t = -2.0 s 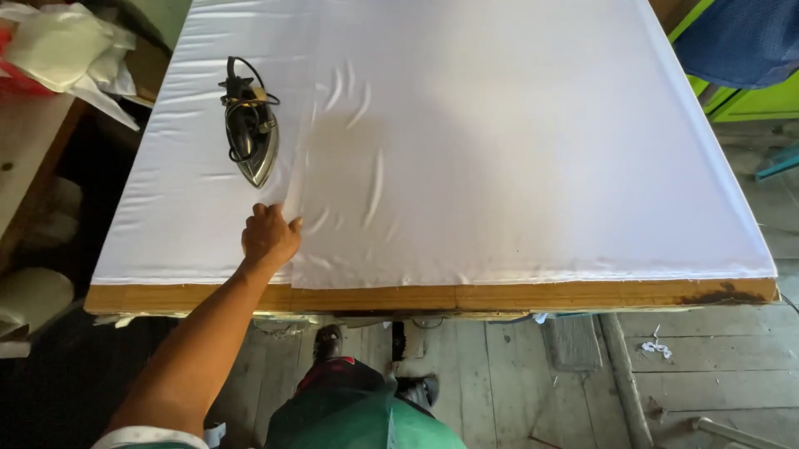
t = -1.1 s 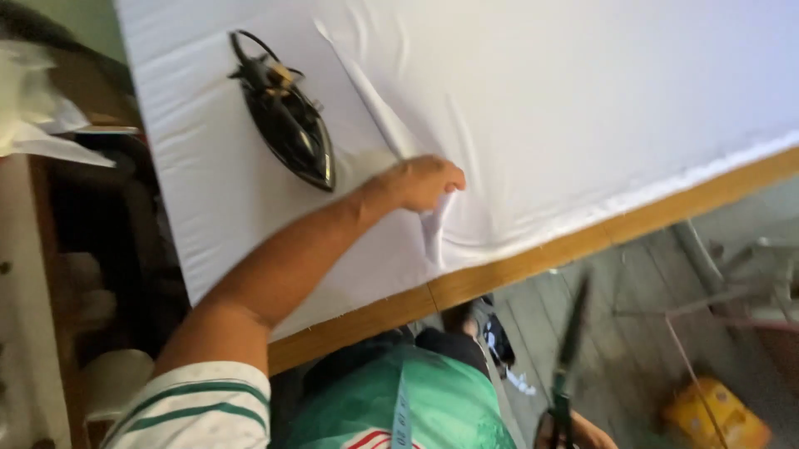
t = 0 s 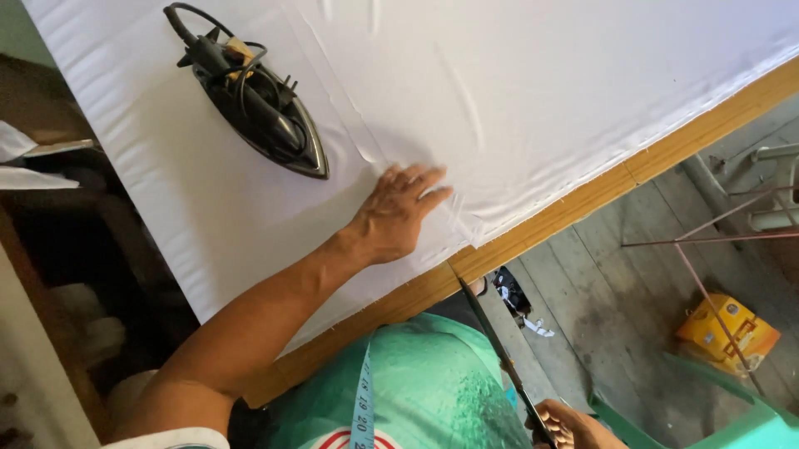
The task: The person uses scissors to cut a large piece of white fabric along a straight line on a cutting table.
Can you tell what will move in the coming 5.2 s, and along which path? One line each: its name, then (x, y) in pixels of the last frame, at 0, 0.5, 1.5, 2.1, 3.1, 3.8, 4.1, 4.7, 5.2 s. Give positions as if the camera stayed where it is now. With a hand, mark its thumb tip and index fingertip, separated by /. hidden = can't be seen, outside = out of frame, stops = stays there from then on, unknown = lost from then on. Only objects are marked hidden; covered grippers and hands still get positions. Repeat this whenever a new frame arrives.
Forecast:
large black scissors: (506, 362) (504, 362) (494, 349) (493, 345) (477, 322) (467, 300) (455, 275) (436, 246) (417, 207)
large white fabric: (406, 106) (409, 111) (404, 115) (393, 114) (385, 122) (383, 102) (378, 85) (380, 75) (382, 64)
left hand: (412, 214)/(445, 186) (418, 240)/(445, 200) (413, 244)/(409, 240) (434, 206)/(437, 218) (460, 211)/(469, 217) (463, 217)/(469, 214) (468, 220)/(476, 219) (467, 225)/(477, 220) (478, 222)/(487, 220)
right hand: (524, 447)/(530, 431) (532, 436)/(531, 429) (516, 400)/(512, 410) (510, 392)/(507, 399) (484, 364)/(500, 377) (467, 332)/(486, 346) (457, 319)/(479, 331) (437, 277)/(455, 292) (428, 251)/(436, 265)

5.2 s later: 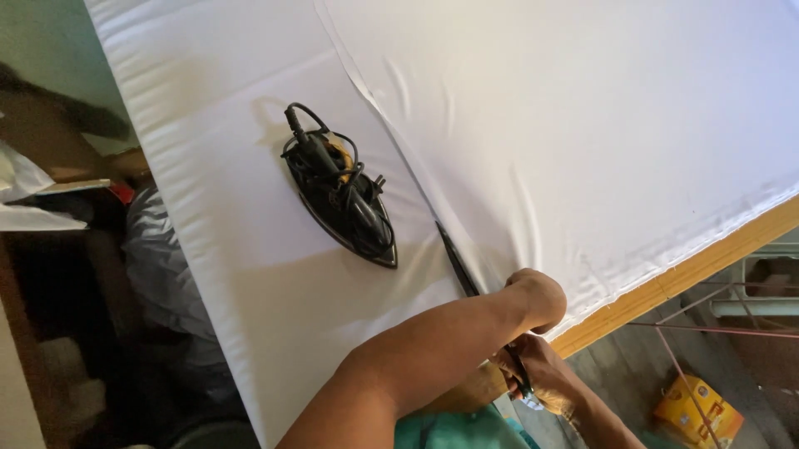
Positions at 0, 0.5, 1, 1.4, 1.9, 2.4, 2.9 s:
large black scissors: (478, 303) (465, 285) (466, 292) (468, 285) (466, 284) (462, 274) (468, 260)
large white fabric: (443, 162) (442, 150) (446, 150) (448, 147) (450, 147) (443, 135) (449, 104)
left hand: (528, 319)/(532, 315) (535, 315)/(532, 320) (488, 256)/(490, 249) (469, 243)/(475, 237) (447, 215)/(457, 213) (471, 237)/(480, 221) (471, 216)/(469, 223)
right hand: (490, 349)/(498, 364) (496, 339)/(497, 350) (465, 320)/(479, 337) (467, 316)/(482, 334) (469, 317)/(483, 334) (466, 296)/(477, 322) (472, 291)/(484, 314)

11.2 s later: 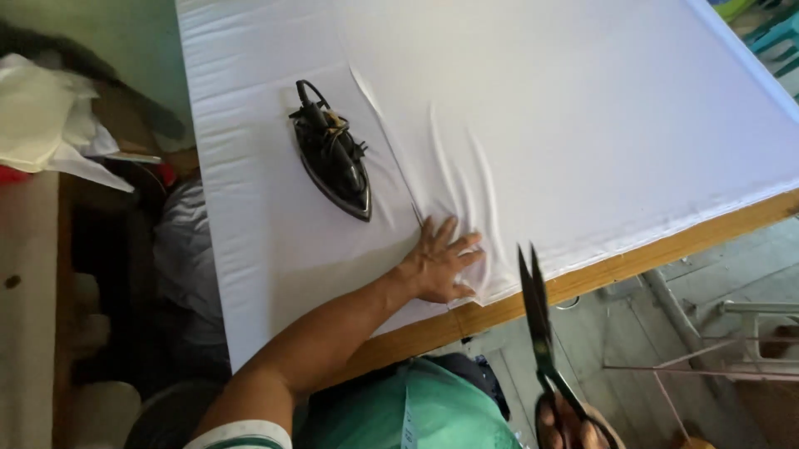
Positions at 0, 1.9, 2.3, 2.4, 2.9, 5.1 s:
large black scissors: (544, 355) hidden (426, 242) (428, 243) (425, 228) (413, 213)
large white fabric: (462, 143) (462, 89) (459, 88) (457, 87) (449, 80) (418, 156)
left hand: (471, 296)/(481, 254) (479, 282)/(487, 257) (475, 279)/(487, 256) (475, 285)/(487, 254) (472, 284)/(488, 249) (476, 291)/(487, 247)

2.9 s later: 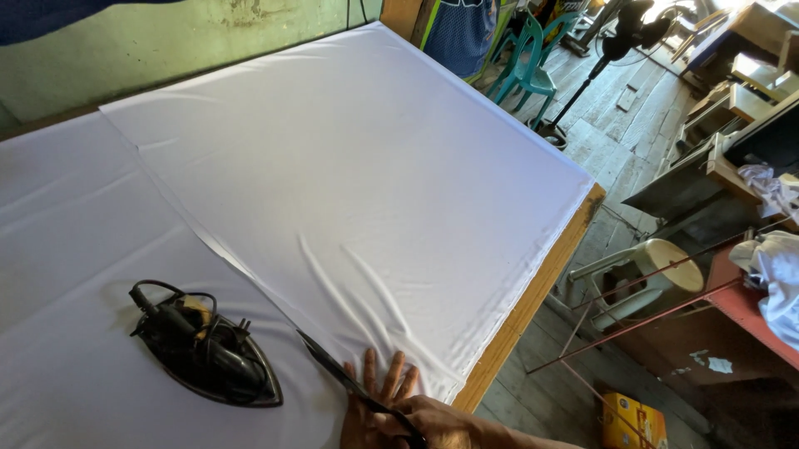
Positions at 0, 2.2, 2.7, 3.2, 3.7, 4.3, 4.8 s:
large black scissors: (352, 384) (330, 366) (326, 367) (303, 350) (282, 330) (259, 303) (238, 280)
large white fabric: (312, 218) (308, 297) (301, 289) (305, 295) (296, 297) (296, 287) (298, 276)
left hand: (417, 407)/(417, 365) (424, 415)/(416, 366) (420, 426)/(399, 361) (439, 432)/(415, 377) (435, 433)/(417, 373) (433, 429)/(419, 371) (448, 428)/(424, 366)
right hand: (378, 419)/(384, 444) (348, 396)/(363, 414) (337, 400)/(358, 407) (316, 372)/(336, 392) (292, 352)/(314, 370) (267, 320)/(289, 340) (244, 293)/(268, 311)

